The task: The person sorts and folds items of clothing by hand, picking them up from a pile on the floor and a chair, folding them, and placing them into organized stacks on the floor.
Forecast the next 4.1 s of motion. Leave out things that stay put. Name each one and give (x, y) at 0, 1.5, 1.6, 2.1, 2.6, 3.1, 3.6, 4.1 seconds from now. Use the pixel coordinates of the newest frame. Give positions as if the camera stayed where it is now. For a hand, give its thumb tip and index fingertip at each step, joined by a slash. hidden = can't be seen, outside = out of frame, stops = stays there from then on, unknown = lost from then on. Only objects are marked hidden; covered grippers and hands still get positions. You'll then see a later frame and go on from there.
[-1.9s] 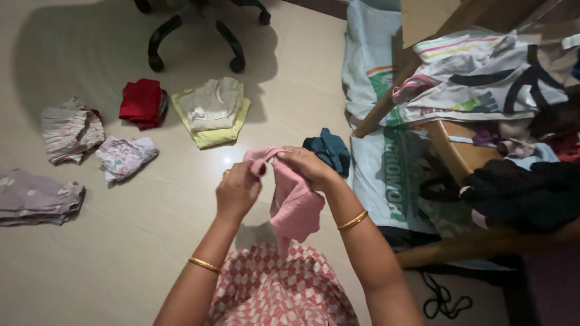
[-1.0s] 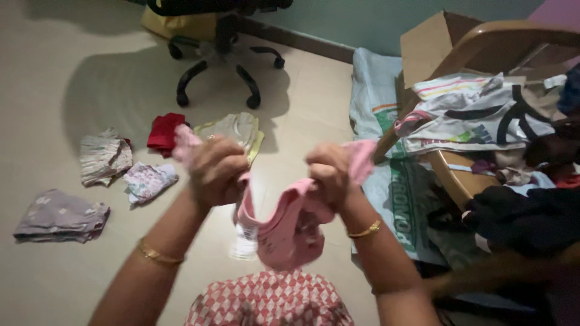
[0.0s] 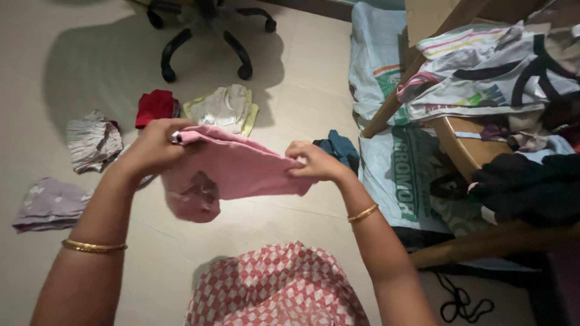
pink long-sleeved top: (227, 170) (247, 217) (242, 203) (242, 175) (254, 193) (257, 186) (207, 177) (214, 172)
left hand: (197, 148)/(201, 131) (230, 191)/(233, 179) (229, 185)/(232, 173) (230, 175)/(234, 167) (255, 237)/(261, 232) (261, 211)/(263, 187) (214, 202)/(208, 183) (278, 186)/(275, 165)
right hand: (288, 174)/(289, 162) (237, 187)/(226, 175) (270, 185)/(244, 166) (253, 180)/(240, 169) (274, 230)/(256, 210) (266, 203)/(274, 194) (324, 217)/(328, 206) (510, 135)/(523, 124)

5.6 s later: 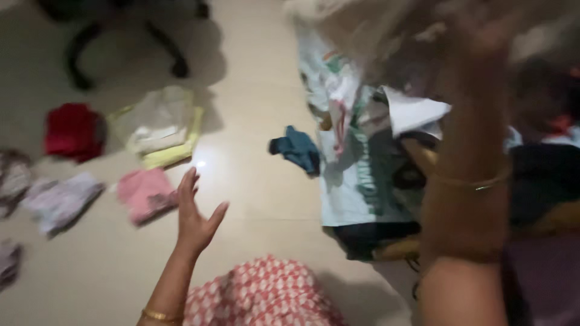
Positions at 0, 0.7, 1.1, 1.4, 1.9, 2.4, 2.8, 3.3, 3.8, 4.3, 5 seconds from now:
beige COSY shirt: (399, 32) (182, 235) (208, 229) (208, 224) (195, 235) (146, 258) (159, 251) (163, 234) (156, 265) (137, 253) (149, 283)
left hand: (226, 204)/(191, 169) (145, 226)/(154, 218) (203, 249)/(192, 230) (229, 245)/(217, 229) (195, 223)/(191, 214) (113, 266)/(114, 245) (110, 257)/(99, 245) (153, 208)/(151, 204) (163, 234)/(136, 195) (129, 236)/(123, 225) (134, 249)/(139, 233)
right hand: (373, 39)/(391, 6) (227, 178)/(220, 166) (273, 231)/(276, 220) (244, 246)/(248, 232) (221, 243)/(228, 226) (215, 205)/(212, 194) (201, 212)/(209, 202) (167, 206)/(173, 199) (168, 212)/(152, 192) (206, 218)/(199, 210) (173, 236)/(158, 213)

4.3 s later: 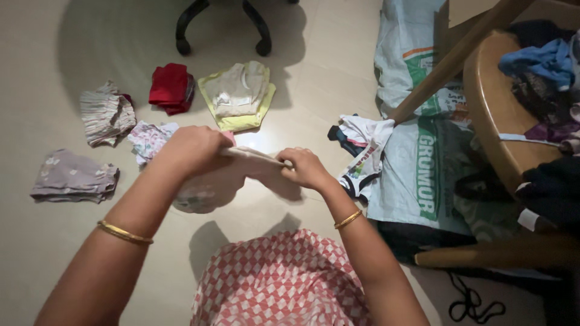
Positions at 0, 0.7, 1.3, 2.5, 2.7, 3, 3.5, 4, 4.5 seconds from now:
beige COSY shirt: (231, 177) (244, 200) (255, 164) (289, 166) (289, 162) (283, 169) (279, 177) (279, 165) (277, 119)
left hand: (228, 161)/(223, 152) (246, 164)/(246, 155) (265, 159)/(256, 154) (277, 184)/(277, 168) (286, 193)/(286, 176) (281, 197)/(278, 178) (271, 197)/(261, 194) (257, 217)/(224, 201) (261, 231)/(227, 208)
right hand: (282, 168)/(277, 159) (257, 173)/(244, 153) (265, 185)/(265, 170) (295, 190)/(298, 189) (294, 183)/(307, 181) (295, 181)/(304, 181) (295, 181)/(304, 178) (283, 199)/(280, 174) (280, 155)/(283, 141)

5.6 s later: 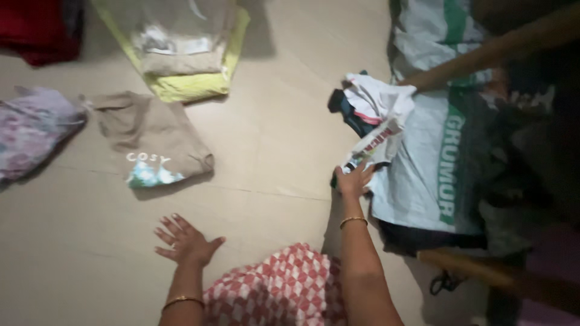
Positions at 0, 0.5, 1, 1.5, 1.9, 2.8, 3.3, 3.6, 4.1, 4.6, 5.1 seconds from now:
white Mickey tank top with black trim: (370, 152) (293, 170) (278, 179) (252, 207) (255, 254) (247, 261) (251, 219) (261, 213) (230, 218) (237, 196) (196, 268)
left hand: (225, 239)/(172, 215) (219, 234)/(173, 208) (250, 214)/(241, 205) (190, 207)/(183, 201) (203, 251)/(198, 252) (149, 246)/(139, 235) (156, 193)/(136, 182) (249, 203)/(221, 181) (174, 205)/(171, 161) (209, 210)/(168, 159) (182, 232)/(166, 189)
right hand: (333, 167)/(359, 155) (293, 199)/(297, 176) (288, 201)/(288, 189) (303, 187)/(310, 168) (300, 197)/(306, 175) (310, 213)/(309, 181) (310, 155)/(321, 150) (266, 174)/(272, 170) (255, 240)/(247, 200) (265, 201)/(263, 198) (207, 261)/(203, 241)

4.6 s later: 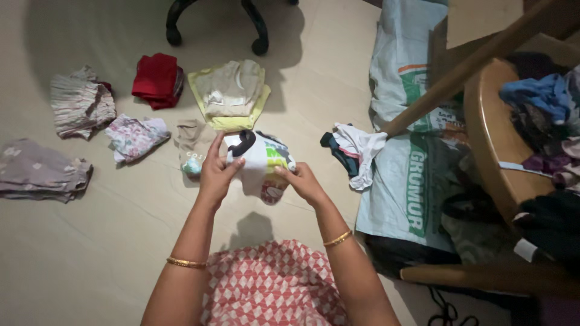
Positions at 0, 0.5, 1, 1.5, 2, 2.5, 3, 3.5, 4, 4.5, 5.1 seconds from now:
white Mickey tank top with black trim: (259, 165) (228, 213) (195, 69) (159, 81) stops
white striped shirt with pink collar: (360, 148) (360, 148) (360, 148) (360, 148) (371, 150) (369, 150) (365, 155) (374, 145) (347, 117) (313, 91) (413, 48)
left hand: (242, 163)/(224, 135) (224, 180)/(218, 158) (205, 241)/(162, 242) (213, 252)/(165, 249) (189, 245)/(141, 240) (294, 215)/(286, 189) (276, 212)/(264, 188) (305, 186)/(293, 153) (284, 118)/(283, 104) (270, 63)/(259, 47) outside
right hand: (276, 171)/(276, 177) (235, 206)/(234, 198) (211, 95)/(200, 76) (188, 123)/(176, 107) (351, 174)/(362, 160) (375, 168)/(383, 161) (350, 196)/(356, 190) (387, 152)/(389, 147) (405, 116)/(405, 88) (395, 83)/(391, 71) outside

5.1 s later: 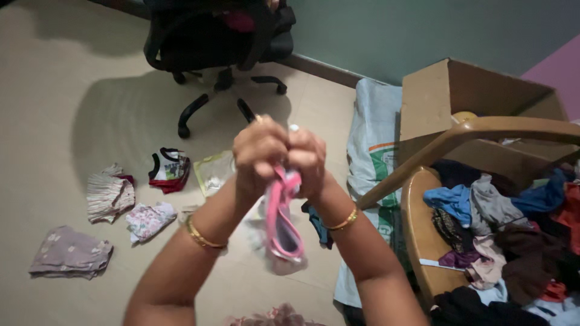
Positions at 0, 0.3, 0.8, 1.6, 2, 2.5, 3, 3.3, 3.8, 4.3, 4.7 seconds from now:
white striped shirt with pink collar: (283, 217) (238, 191) (258, 180) (222, 222) (194, 205) (206, 148) (157, 152) (174, 155) stops
teal garment with dark trim: (317, 225) (317, 225) (317, 225) (317, 225) (317, 225) (317, 225) (317, 225) (317, 225) (338, 222) (296, 259) (274, 277)
left hand: (261, 170)/(274, 146) (222, 115)/(252, 87) (208, 181)/(255, 172) (228, 186)/(224, 185) (172, 254)/(143, 250) (204, 262)/(170, 269) (202, 262)/(174, 274) (199, 266)/(165, 274) (177, 277)/(142, 281) (270, 279)/(262, 255) (260, 278)/(259, 267)
right hand: (273, 176)/(290, 155) (248, 155)/(256, 131) (269, 128)/(278, 114) (243, 216)/(246, 220) (225, 210)/(220, 206) (226, 165)/(225, 162) (176, 187)/(168, 172) (257, 197)/(259, 187) (340, 238)/(349, 234) (321, 272)/(314, 262) (279, 295)/(295, 257)

